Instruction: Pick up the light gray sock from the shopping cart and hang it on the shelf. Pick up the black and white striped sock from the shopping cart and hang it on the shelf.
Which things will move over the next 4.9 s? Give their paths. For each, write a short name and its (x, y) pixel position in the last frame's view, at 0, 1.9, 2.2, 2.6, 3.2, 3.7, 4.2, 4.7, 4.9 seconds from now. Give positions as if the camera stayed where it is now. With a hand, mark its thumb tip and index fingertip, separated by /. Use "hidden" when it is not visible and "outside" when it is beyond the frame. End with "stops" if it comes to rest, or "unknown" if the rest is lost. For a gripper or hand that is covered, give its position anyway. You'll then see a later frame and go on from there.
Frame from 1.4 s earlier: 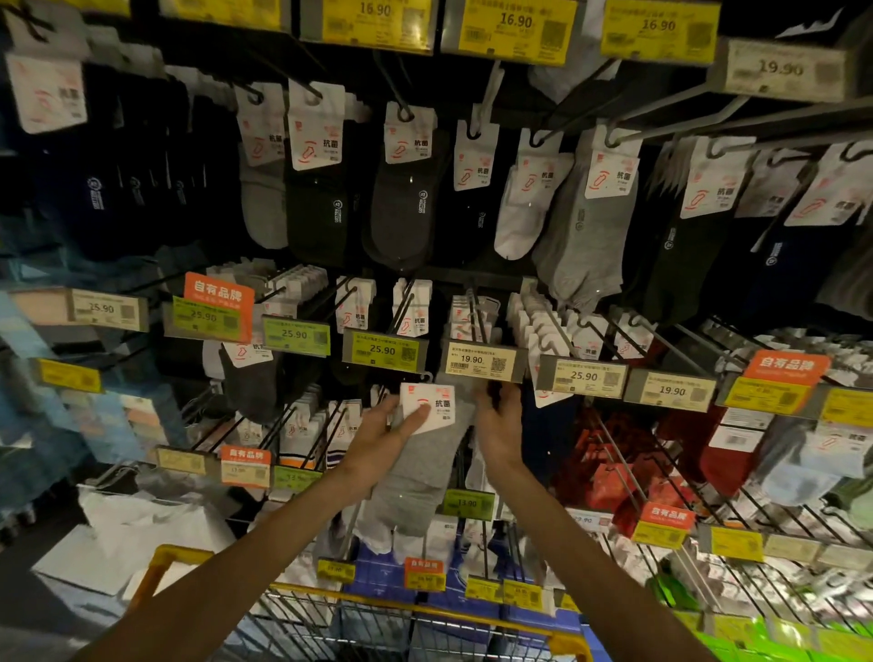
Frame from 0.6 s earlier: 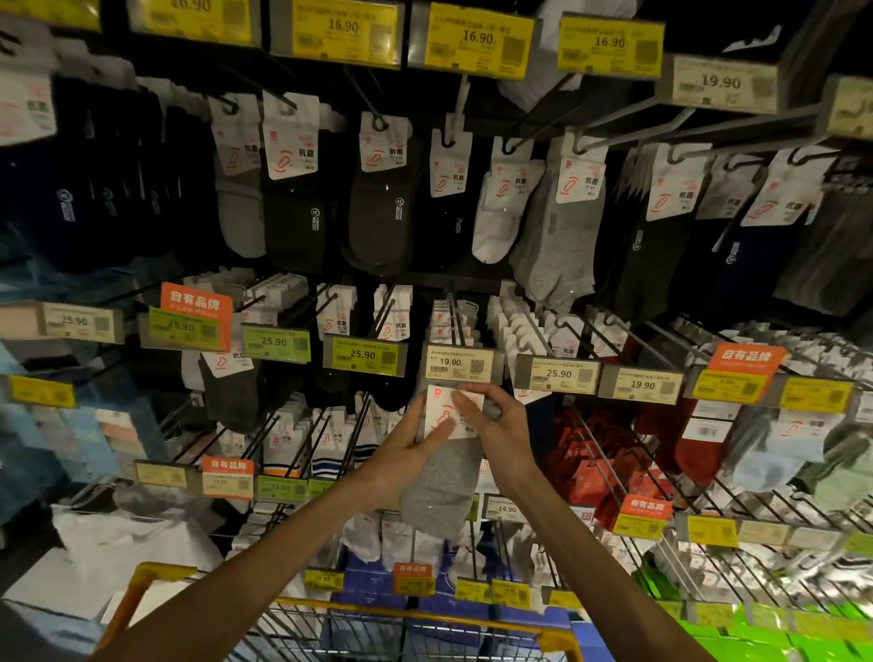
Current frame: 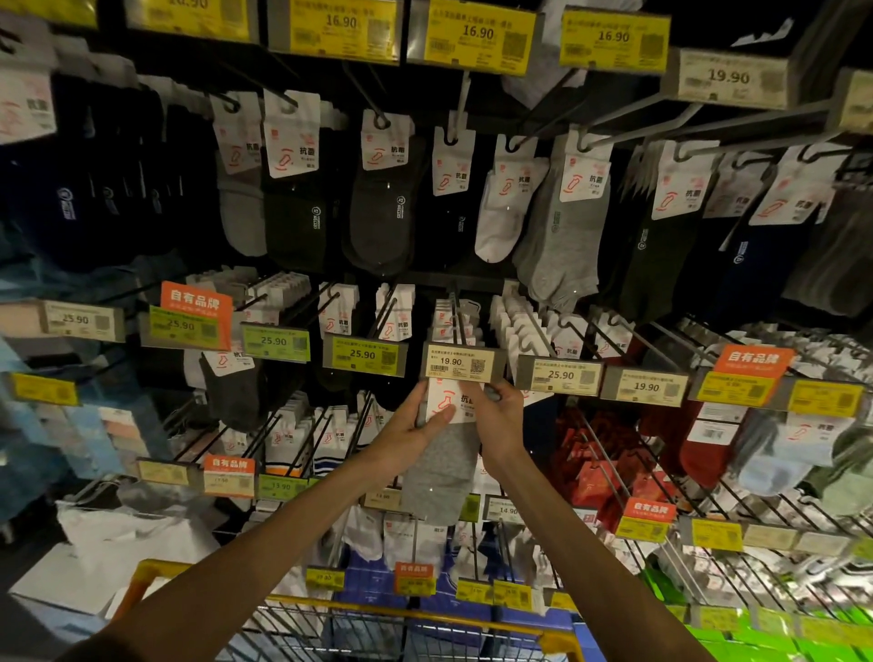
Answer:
light gray sock: (443, 453) (448, 349) (449, 355) (449, 355) hidden hidden hidden hidden hidden
left hand: (454, 405)/(448, 372) (427, 385)/(431, 386) (412, 417)/(427, 409) (388, 565)/(400, 565) outside outside outside outside outside
right hand: (459, 380)/(460, 371) (445, 408)/(447, 411) (428, 423)/(422, 386) (416, 588)/(404, 555) outside outside outside outside outside

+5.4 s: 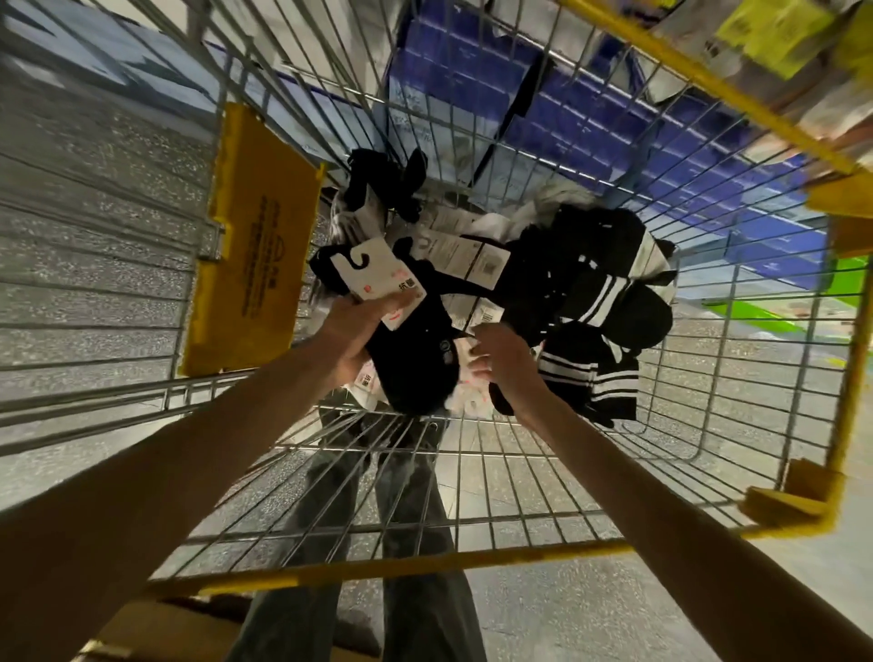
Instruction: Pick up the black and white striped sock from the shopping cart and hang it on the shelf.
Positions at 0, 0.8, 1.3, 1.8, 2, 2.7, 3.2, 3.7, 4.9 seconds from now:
black ankle sock: (402, 334) (426, 344) (372, 322) (425, 294) (412, 281) (450, 375) (418, 338) (405, 346) (334, 477)
black and white striped sock: (611, 303) (603, 306) (476, 271) (498, 252) (474, 275) (452, 303) (445, 316) (436, 327) (498, 361)
black and white striped sock: (607, 243) (607, 243) (607, 243) (607, 243) (607, 243) (607, 243) (608, 252) (535, 282) (655, 323)
left hand: (416, 298)/(406, 293) (434, 318)/(421, 304) (375, 308)/(354, 294) (389, 266)/(415, 269) (402, 239)/(414, 257) (447, 260)/(423, 257) (438, 266)/(407, 225) (433, 277)/(392, 227) (547, 146)/(511, 122)
right hand: (475, 335)/(472, 337) (542, 328)/(539, 297) (477, 245)/(480, 221) (522, 280)/(522, 253) (493, 317)/(503, 301) (471, 335)/(469, 312) (590, 272)/(608, 215) (505, 287)/(521, 262) (539, 401)/(508, 299)

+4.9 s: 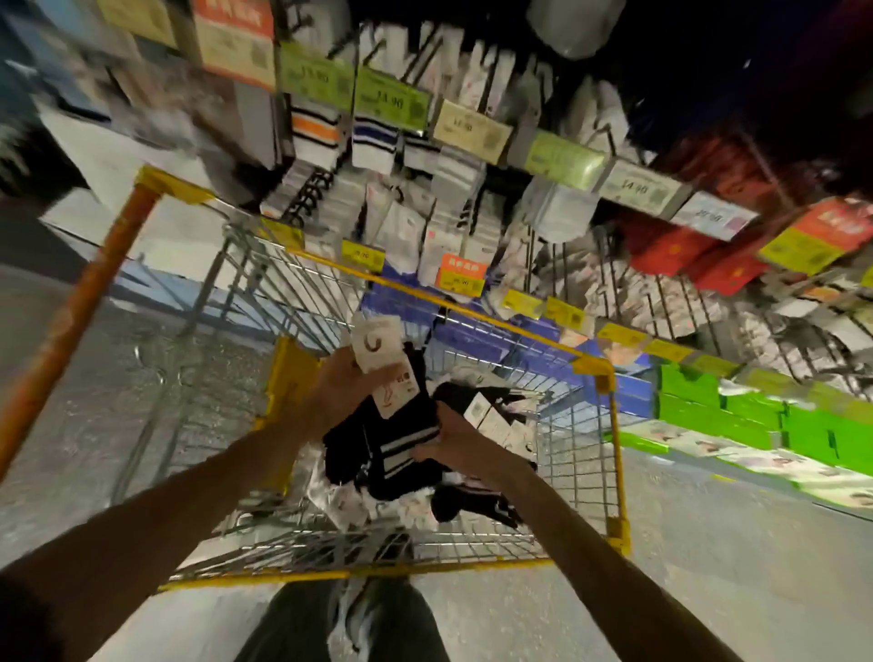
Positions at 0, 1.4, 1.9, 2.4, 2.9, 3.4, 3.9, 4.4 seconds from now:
black ankle sock: (348, 440) (379, 293) (413, 288) (421, 281) (411, 278) (422, 300) (425, 304) (425, 311)
black and white striped sock: (393, 430) (430, 297) (458, 295) (464, 282) (458, 270) (481, 294) (493, 312) (522, 318)
black and white striped sock: (443, 416) (497, 301) (537, 254) (529, 244) (512, 229) (535, 125) stops
left hand: (405, 367)/(397, 359) (459, 224)/(460, 211) (471, 227)/(477, 216) (474, 216)/(485, 209) (464, 222)/(454, 161) (463, 248)/(418, 183) (491, 218)/(453, 208) (473, 247)/(449, 231)
right hand: (415, 451)/(402, 414) (495, 269)/(516, 262) (535, 206)/(533, 224) (538, 196)/(536, 192) (529, 211)/(542, 199) (505, 217)/(502, 228) (486, 251)/(482, 258) (527, 266)/(515, 278)

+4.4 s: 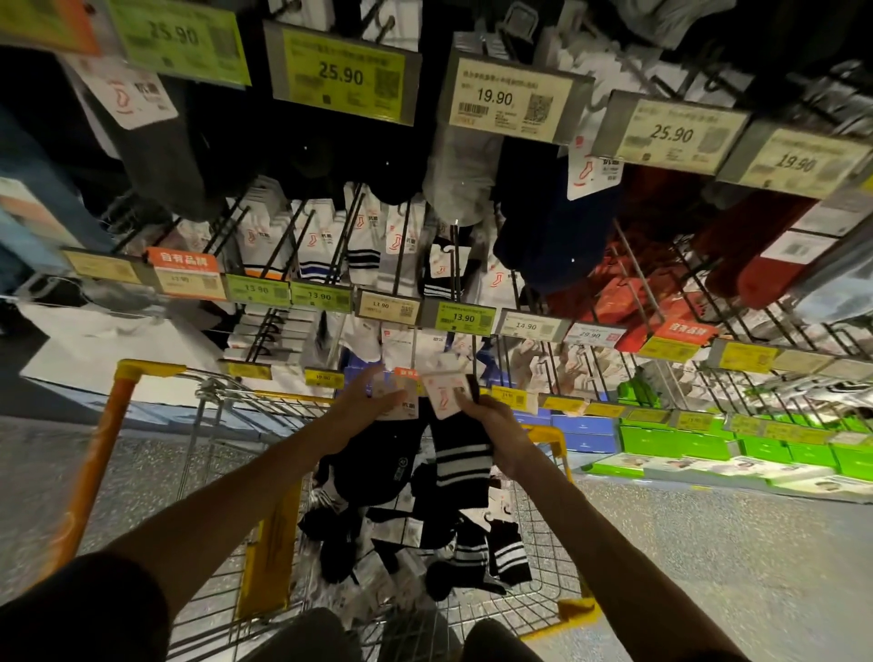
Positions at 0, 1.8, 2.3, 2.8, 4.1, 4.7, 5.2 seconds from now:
black ankle sock: (378, 450) (402, 378) (401, 378) (400, 377) (496, 438) (744, 193) outside
black and white striped sock: (458, 444) (453, 274) (448, 266) (442, 258) stops
left hand: (408, 392)/(390, 369) (410, 335)/(398, 318) unknown
right hand: (455, 400)/(449, 405) (440, 326)/(436, 323) unknown

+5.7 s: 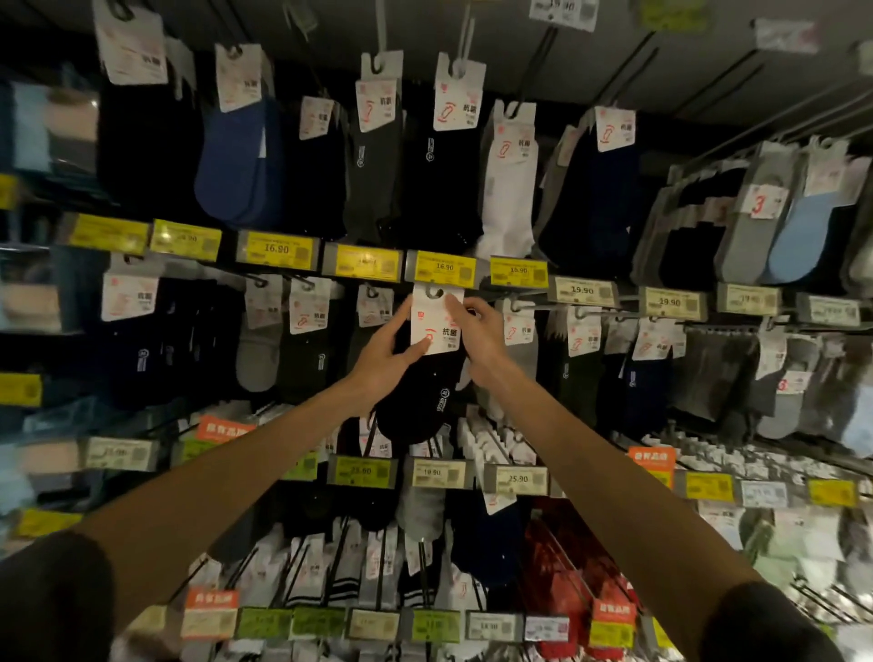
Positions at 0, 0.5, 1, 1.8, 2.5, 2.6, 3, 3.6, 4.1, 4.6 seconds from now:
black ankle sock: (423, 371) (423, 366) (424, 361) (418, 350) (413, 348) (413, 348) hidden hidden hidden hidden
left hand: (426, 341)/(413, 297) (426, 334)/(414, 293) (419, 331)/(413, 299) (392, 388)/(396, 373) (399, 406)/(409, 396) (393, 424)/(403, 414) (375, 656)/(390, 646) outside outside outside
right hand: (447, 299)/(448, 310) (446, 293)/(447, 300) (427, 340)/(440, 309) (405, 355)/(406, 326) (425, 381)/(421, 367) (428, 408)/(421, 392) outside outside outside outside

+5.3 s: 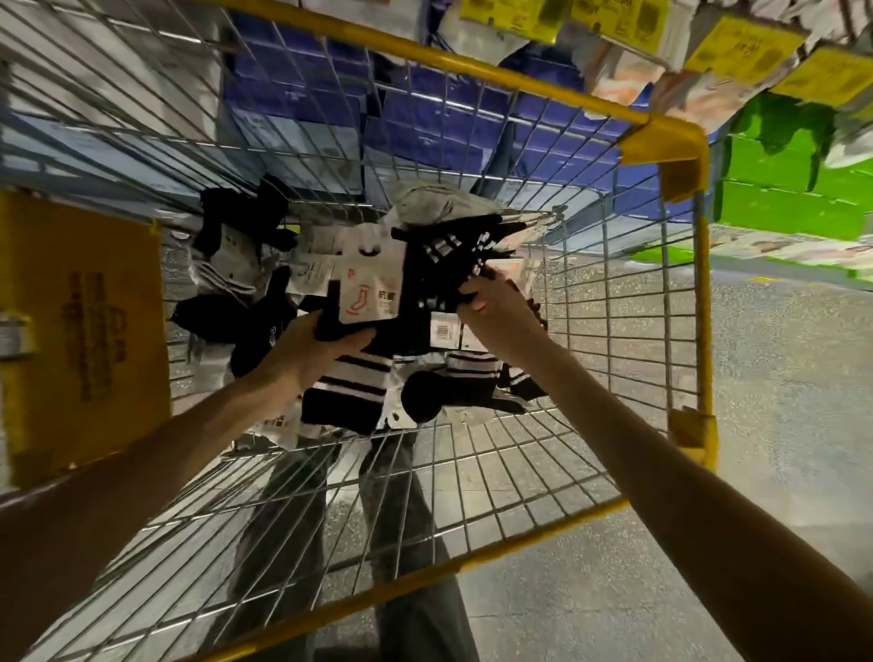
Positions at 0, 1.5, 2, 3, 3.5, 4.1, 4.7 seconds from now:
black and white striped sock: (357, 334) (279, 335) (282, 359) (155, 356) (63, 357) outside hidden
black and white striped sock: (484, 300) (364, 348) (326, 364) (288, 341) (266, 338) (190, 277) (199, 73)
black and white striped sock: (457, 382) (457, 382) (446, 379) (346, 353) (317, 355) (252, 276) (279, 80)
left hand: (372, 336)/(368, 313) (356, 369)/(355, 341) (335, 367)/(328, 351) (310, 338)/(299, 321) (285, 347)/(275, 322) (204, 270)/(191, 230) (271, 63)/outside
right hand: (455, 310)/(454, 303) (395, 341)/(377, 354) (477, 405)/(468, 368) (368, 330)/(364, 310) (332, 372)/(333, 312) (294, 227)/(283, 238) (332, 47)/(321, 21)

